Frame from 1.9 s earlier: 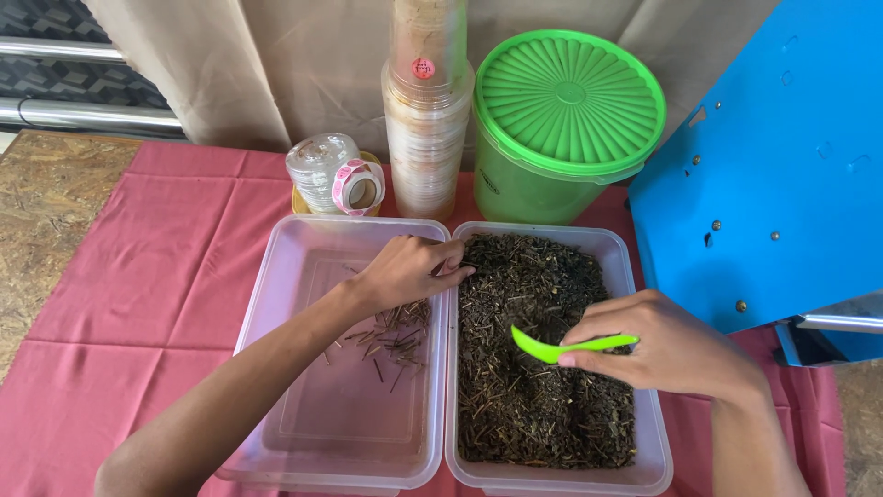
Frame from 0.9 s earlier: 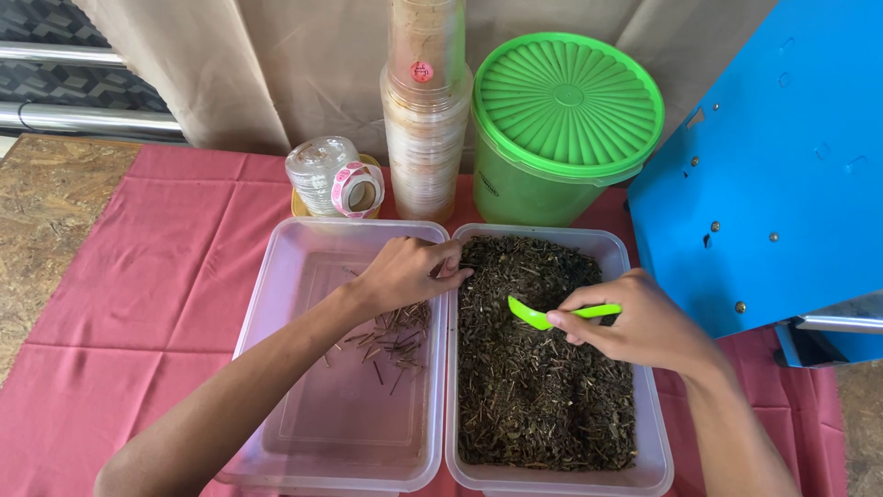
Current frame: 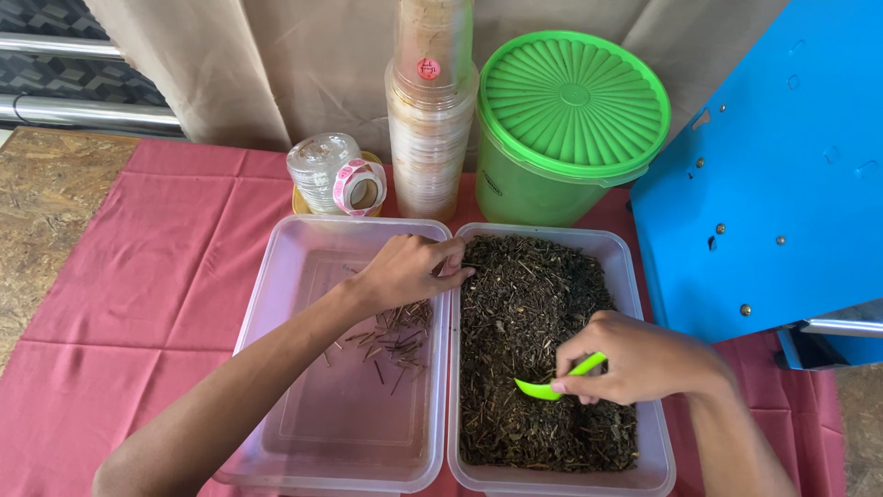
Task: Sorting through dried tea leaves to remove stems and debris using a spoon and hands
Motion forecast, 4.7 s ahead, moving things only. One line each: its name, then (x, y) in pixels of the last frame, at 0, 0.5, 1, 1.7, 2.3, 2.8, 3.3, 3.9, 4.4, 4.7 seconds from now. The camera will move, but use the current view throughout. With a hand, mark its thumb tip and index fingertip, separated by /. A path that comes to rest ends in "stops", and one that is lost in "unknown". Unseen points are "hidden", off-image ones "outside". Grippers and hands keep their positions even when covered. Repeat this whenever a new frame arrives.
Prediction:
green plastic spoon: (560, 382) (546, 363) (545, 357) (540, 350) (591, 391) (589, 338) (581, 327) (630, 293) (604, 257) (597, 251)
left hand: (466, 274)/(449, 262) (465, 273)/(450, 262) (465, 272)/(449, 262) (464, 275)/(451, 260) (469, 272)/(449, 267) (470, 275)/(447, 268) (467, 276)/(459, 264) (499, 281)/(497, 279) (508, 251)/(509, 246) (508, 255)/(507, 247)
right hand: (561, 388)/(566, 399) (550, 369)/(548, 380) (549, 360)/(549, 376) (543, 349)/(540, 373) (578, 399)/(603, 416) (580, 337)/(591, 364) (579, 335)/(581, 355) (646, 298)/(656, 309) (603, 252)/(606, 253) (595, 240)/(604, 230)

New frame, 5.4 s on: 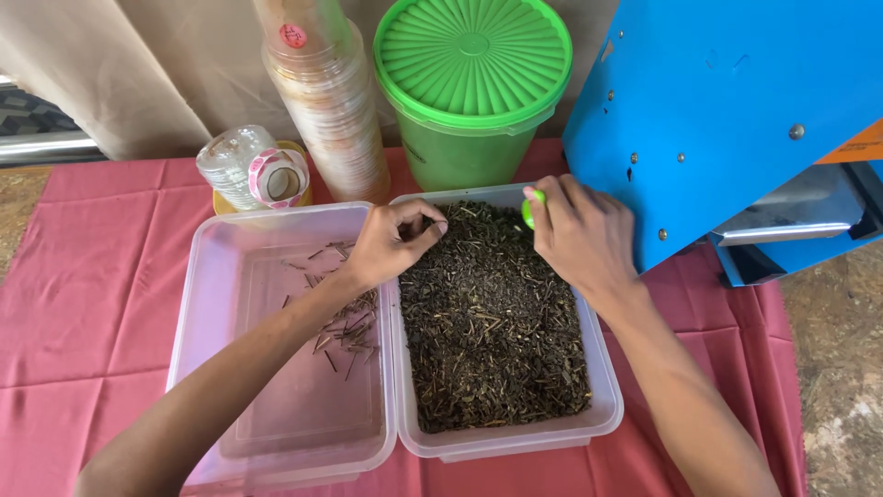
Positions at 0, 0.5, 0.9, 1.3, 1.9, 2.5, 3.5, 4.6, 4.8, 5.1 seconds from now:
green plastic spoon: (533, 206) (536, 256) (514, 241) (516, 216) (513, 221) (519, 207) (502, 218) (509, 231) (508, 228) (525, 207)
left hand: (442, 232)/(445, 225) (443, 242)/(446, 236) (440, 236)/(446, 232) (443, 241)/(452, 235) (465, 268)/(478, 255) (443, 250)/(458, 251) (434, 232)/(453, 221) (439, 248)/(465, 241) (437, 252)/(463, 247) (440, 248)/(452, 247)
right hand: (531, 189)/(540, 198) (532, 251)/(544, 263) (513, 220)/(525, 247) (522, 197)/(526, 212) (517, 202)/(525, 214) (520, 194)/(526, 205) (511, 215)/(497, 212) (519, 219)/(507, 217) (518, 217)/(507, 217) (531, 197)/(530, 204)

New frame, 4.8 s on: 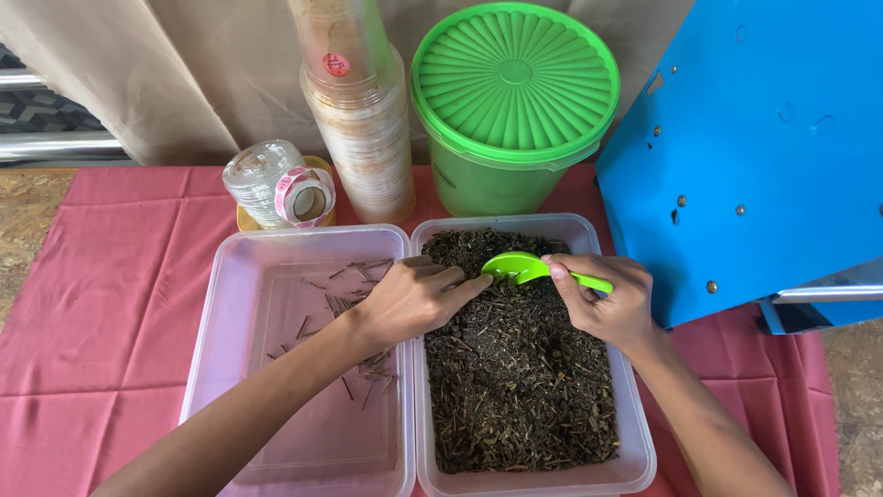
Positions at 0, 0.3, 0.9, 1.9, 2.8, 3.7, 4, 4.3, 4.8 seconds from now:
green plastic spoon: (542, 269) (559, 245) (562, 241) (539, 271) (537, 268) (555, 259) (565, 263) (571, 252) (552, 270)
left hand: (463, 285)/(490, 282) (467, 282)/(480, 282) (459, 273)/(480, 273) (467, 269)/(469, 275) (360, 309)/(345, 309) (429, 303)/(425, 301) (485, 296)/(486, 288) (489, 277)/(498, 267) (492, 298)/(506, 279)
right hand: (554, 259)/(542, 258) (566, 235)/(564, 242) (560, 243)/(564, 242) (537, 272)/(525, 273) (535, 266)/(525, 274) (563, 254)/(556, 249) (577, 249)/(567, 253) (579, 238)/(580, 246) (556, 257)/(556, 275)

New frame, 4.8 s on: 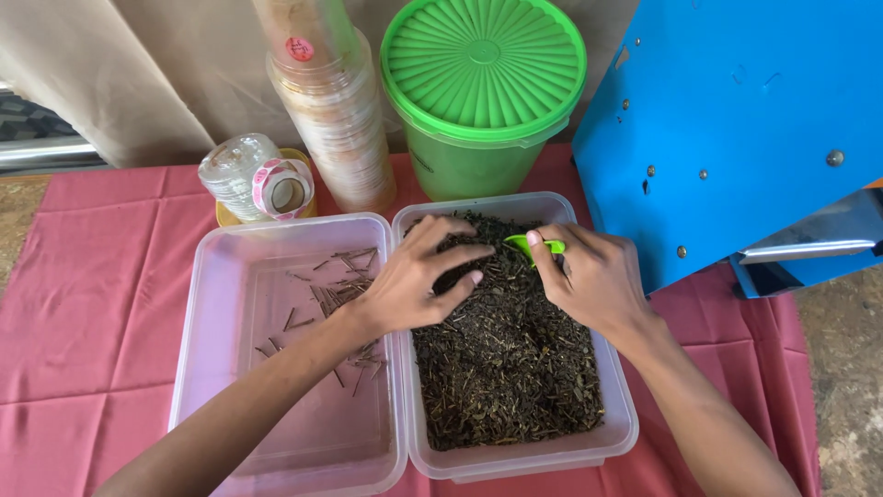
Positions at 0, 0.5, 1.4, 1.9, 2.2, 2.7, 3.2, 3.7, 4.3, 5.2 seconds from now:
green plastic spoon: (534, 246) (529, 257) (531, 258) (531, 255) (551, 243) (523, 247) (534, 265) (551, 262) (559, 254) (541, 230)
left hand: (477, 277)/(489, 257) (480, 278)/(492, 266) (476, 265)/(480, 263) (473, 262)/(476, 260) (467, 263)/(474, 261) (466, 263)/(473, 262) (461, 254)/(469, 253) (462, 253)/(456, 254) (467, 254)/(470, 255) (453, 251)/(460, 254)
right hand: (537, 233)/(538, 251) (529, 244)/(522, 263) (537, 250)/(523, 259) (540, 249)/(527, 255) (565, 236)/(546, 240) (522, 239)/(525, 248) (541, 254)/(531, 266) (567, 263)/(551, 261) (586, 232)/(569, 247) (546, 225)/(544, 226)

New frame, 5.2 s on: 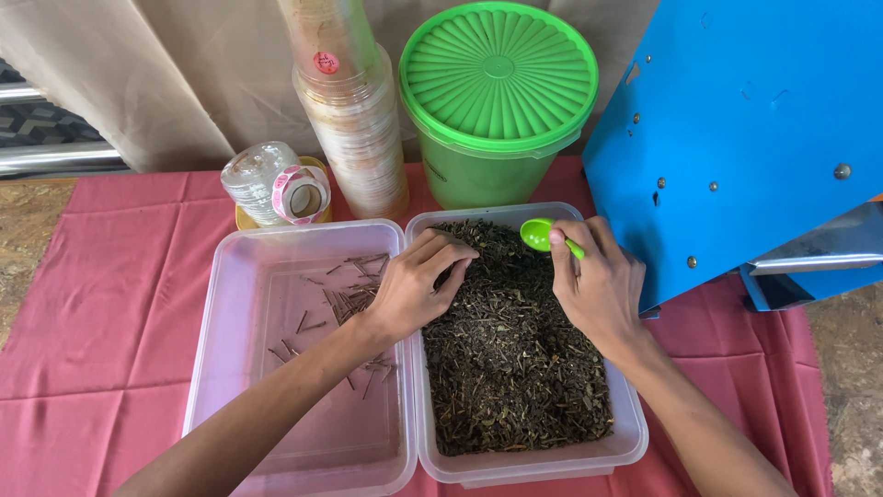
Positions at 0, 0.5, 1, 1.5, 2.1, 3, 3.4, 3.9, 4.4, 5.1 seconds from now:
green plastic spoon: (550, 237) (558, 238) (546, 247) (545, 265) (547, 289) (575, 257) (577, 304) (570, 298) (571, 293) (570, 290)
right hand: (556, 232)/(553, 234) (563, 229)/(567, 240) (558, 237)/(555, 254) (559, 247)/(546, 259) (558, 297)/(544, 292) (586, 238)/(592, 266) (577, 263)/(603, 313) (563, 266)/(586, 309) (567, 260)/(587, 304) (568, 258)/(591, 298)

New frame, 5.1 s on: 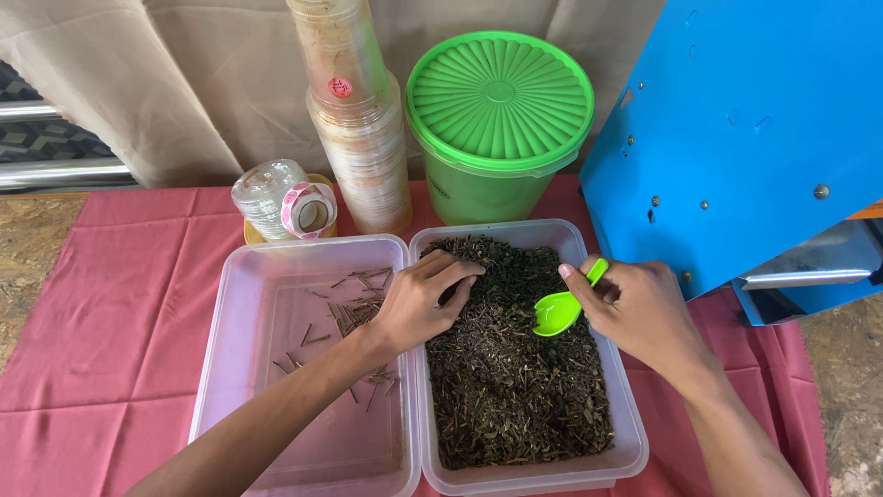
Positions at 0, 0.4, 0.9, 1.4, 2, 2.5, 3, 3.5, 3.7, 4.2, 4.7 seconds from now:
green plastic spoon: (570, 302) (567, 310) (555, 309) (556, 293) (553, 291) (531, 387) (525, 328) (532, 321) (509, 366) (489, 398) (500, 340)
right hand: (568, 272)/(590, 310) (562, 279)/(580, 317) (550, 284)/(556, 315) (556, 266)/(558, 293) (559, 287)/(548, 289) (519, 387)/(539, 394) (520, 313)/(527, 339) (540, 294)/(532, 329) (506, 354)/(508, 379) (497, 409)/(484, 404) (501, 338)/(490, 348)

